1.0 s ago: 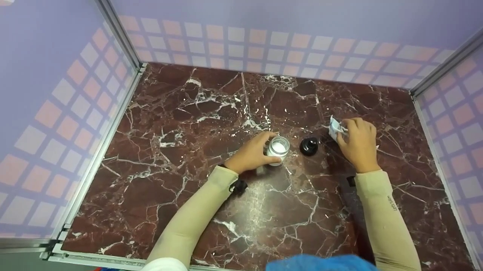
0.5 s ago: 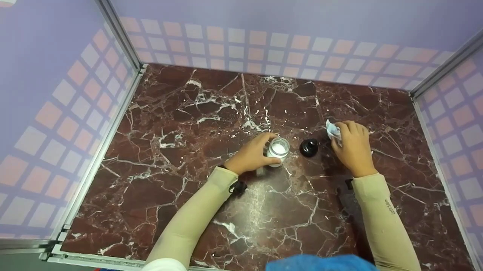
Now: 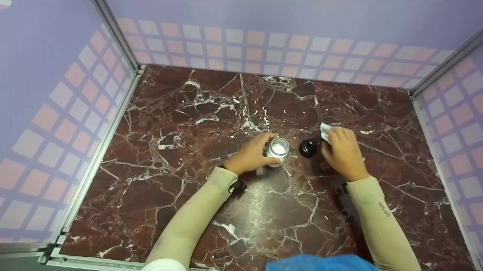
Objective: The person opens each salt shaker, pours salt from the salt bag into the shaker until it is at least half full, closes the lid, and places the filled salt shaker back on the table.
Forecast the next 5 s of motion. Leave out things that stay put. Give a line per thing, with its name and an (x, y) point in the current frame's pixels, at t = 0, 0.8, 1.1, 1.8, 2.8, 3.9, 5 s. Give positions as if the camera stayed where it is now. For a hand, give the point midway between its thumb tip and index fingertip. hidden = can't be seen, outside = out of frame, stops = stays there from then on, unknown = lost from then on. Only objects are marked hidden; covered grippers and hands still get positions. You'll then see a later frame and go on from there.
white and blue salt bag: (329, 135) (342, 145) stops
black salt shaker lid: (308, 148) (308, 148) (299, 143) (295, 134) (282, 148) stops
right hand: (321, 134) (306, 146) (298, 141) (291, 134) (279, 146) (283, 145) (275, 147)

